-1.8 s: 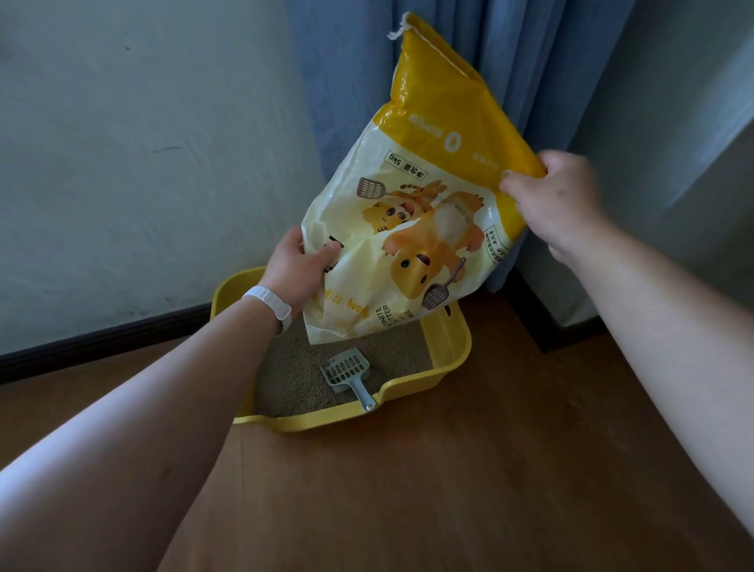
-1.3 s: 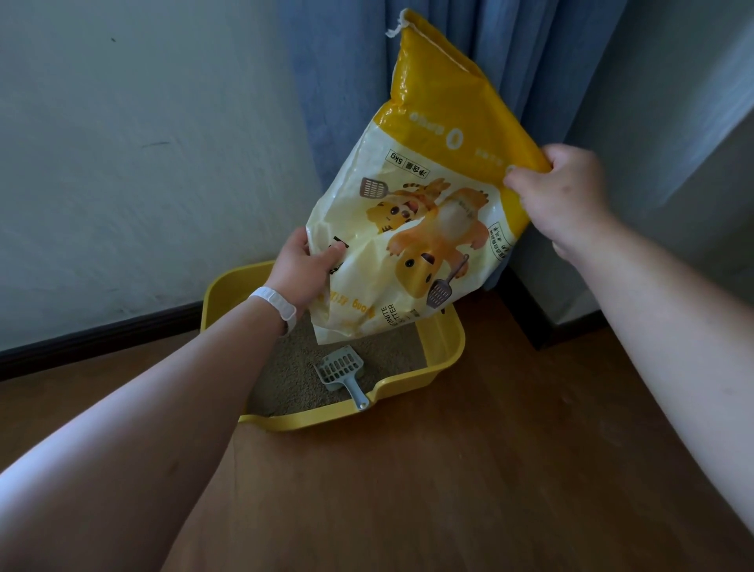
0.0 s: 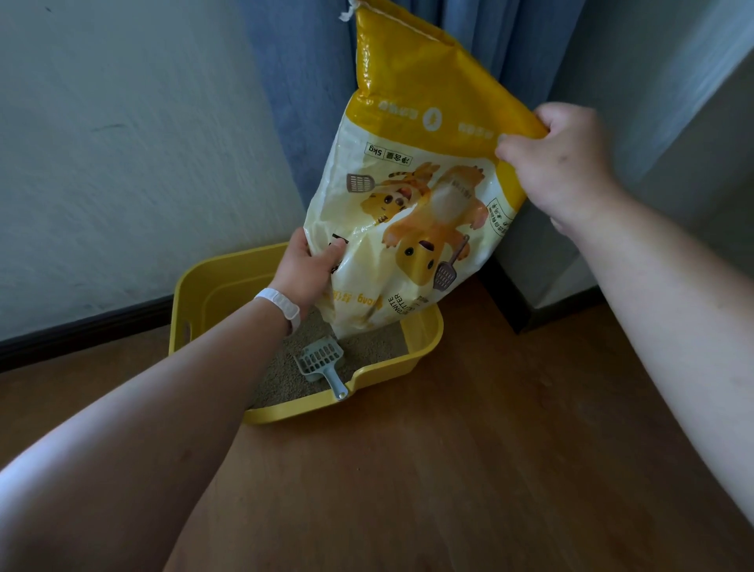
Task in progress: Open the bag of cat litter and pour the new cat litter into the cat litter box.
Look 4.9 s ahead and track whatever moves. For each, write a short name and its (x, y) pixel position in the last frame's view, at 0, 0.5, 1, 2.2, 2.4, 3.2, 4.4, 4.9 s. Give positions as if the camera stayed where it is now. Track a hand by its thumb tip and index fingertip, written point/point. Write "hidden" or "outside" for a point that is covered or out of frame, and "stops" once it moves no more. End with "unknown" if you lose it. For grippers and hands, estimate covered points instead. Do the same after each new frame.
yellow and white cat litter bag: (416, 186) (444, 190) (478, 187) (476, 157) (467, 154) (420, 152) (275, 163) (284, 169)
left hand: (343, 237)/(329, 228) (365, 238)/(352, 229) (401, 236)/(390, 226) (398, 210)/(393, 203) (390, 206)/(384, 197) (357, 203)/(354, 196) (218, 221)/(220, 221) (236, 235)/(241, 234)
right hand: (500, 138)/(522, 150) (530, 142)/(551, 154) (576, 138)/(598, 148) (577, 109)/(606, 130) (562, 106)/(596, 128) (502, 104)/(530, 123) unknown

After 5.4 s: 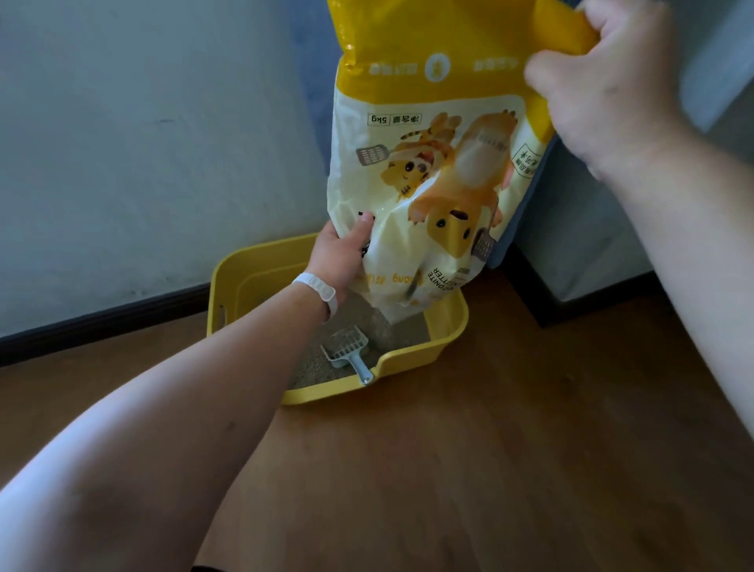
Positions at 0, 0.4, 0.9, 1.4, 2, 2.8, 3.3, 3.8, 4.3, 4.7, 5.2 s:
yellow and white cat litter bag: hidden hidden hidden (494, 174) (459, 220) (470, 293) (491, 301) (502, 300) (506, 280) (502, 253) (483, 196)

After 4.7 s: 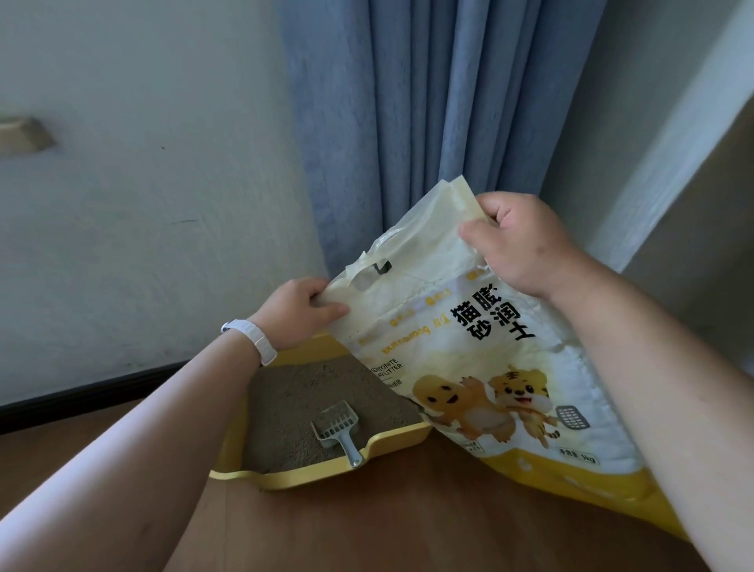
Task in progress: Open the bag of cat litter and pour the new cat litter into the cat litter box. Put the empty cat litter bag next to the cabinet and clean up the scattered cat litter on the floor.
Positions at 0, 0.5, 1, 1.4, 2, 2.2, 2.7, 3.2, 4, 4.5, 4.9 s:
yellow and white cat litter bag: (477, 351) (458, 306) (372, 200) (211, 208) (306, 221) (438, 228) outside outside outside outside outside
left hand: (346, 304)/(340, 305) (315, 246)/(310, 248) (211, 118)/(200, 124) (36, 96)/(30, 104) (179, 55)/(157, 72) (317, 55)/(300, 67) (665, 180)/(648, 196) outside outside outside (752, 392)/(753, 355)
right hand: (463, 224)/(480, 241) (492, 162)/(522, 182) outside/(474, 7) (299, 42)/(307, 75) (462, 88)/(446, 96) (606, 105)/(603, 122) outside outside outside outside outside

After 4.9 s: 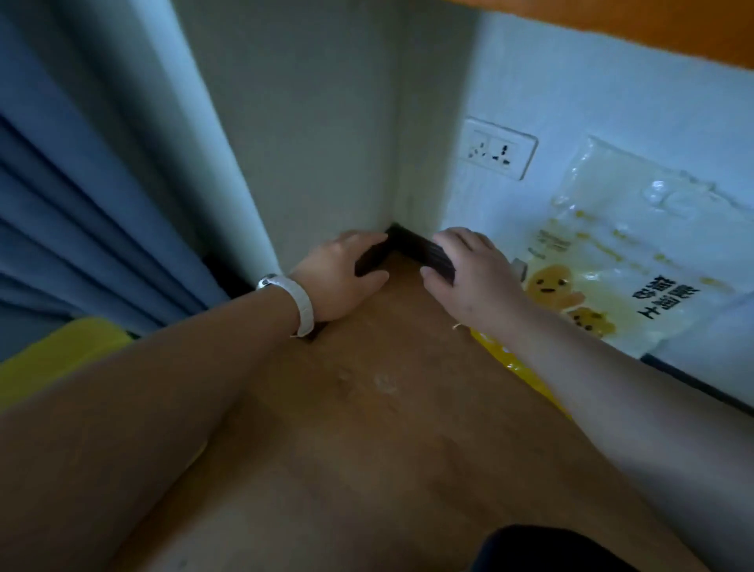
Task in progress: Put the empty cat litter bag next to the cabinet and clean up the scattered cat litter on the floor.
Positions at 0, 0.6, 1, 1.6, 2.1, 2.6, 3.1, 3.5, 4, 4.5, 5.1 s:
left hand: (386, 268)/(385, 230) (128, 431)/(120, 388) (19, 545)/(7, 504) outside outside outside outside outside outside outside outside
right hand: (425, 264)/(432, 237) (191, 393)/(189, 350) (83, 473)/(73, 434) outside outside outside outside/(180, 548) outside/(185, 555) outside/(182, 559) outside (202, 556)/outside

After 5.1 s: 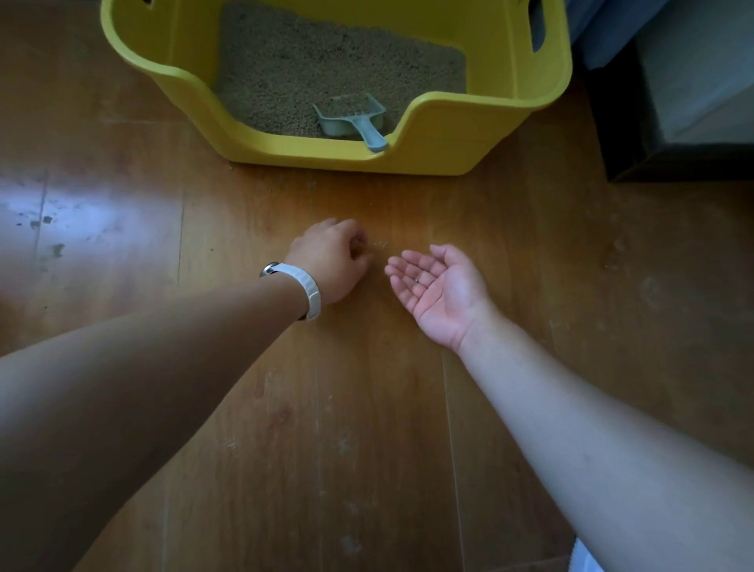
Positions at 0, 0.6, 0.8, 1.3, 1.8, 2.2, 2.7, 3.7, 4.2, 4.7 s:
small bunch of cat litter granules: (418, 280) (426, 284) (425, 279) (433, 281) (434, 281) (435, 281) (443, 280) (432, 278) (417, 288) (400, 299)
left hand: (370, 252)/(365, 240) (377, 243)/(378, 240) (375, 237)/(378, 237) (401, 248)/(400, 250) (414, 260)/(413, 248) (360, 242)/(355, 227) (386, 245)/(386, 234) (362, 235)/(357, 243) (418, 298)/(402, 291) (282, 252)/(282, 247)
right hand: (429, 252)/(399, 253) (440, 255)/(409, 260) (437, 249)/(407, 254) (442, 244)/(409, 252) (429, 238)/(394, 237) (446, 250)/(414, 248) (453, 252)/(423, 250) (444, 247)/(412, 249) (414, 263)/(394, 268) (411, 267)/(379, 267)

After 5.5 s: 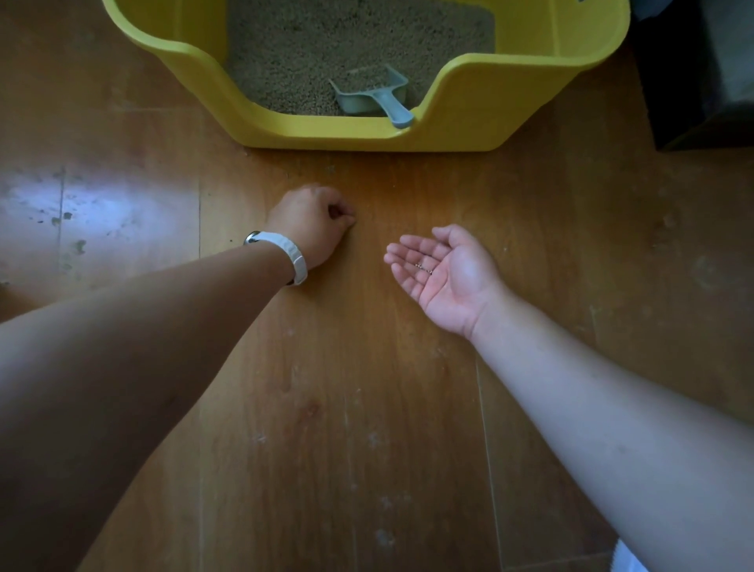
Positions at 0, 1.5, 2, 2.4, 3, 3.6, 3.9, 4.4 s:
small bunch of cat litter granules: (424, 269) (443, 278) (440, 236) (436, 178) (463, 10) hidden hidden hidden
left hand: (349, 210)/(349, 212) (429, 235)/(433, 238) (447, 226)/(446, 219) (421, 81)/(432, 94) outside unknown
right hand: (432, 234)/(398, 238) (448, 238)/(417, 242) (436, 233)/(402, 227) (467, 123)/(408, 114) outside unknown

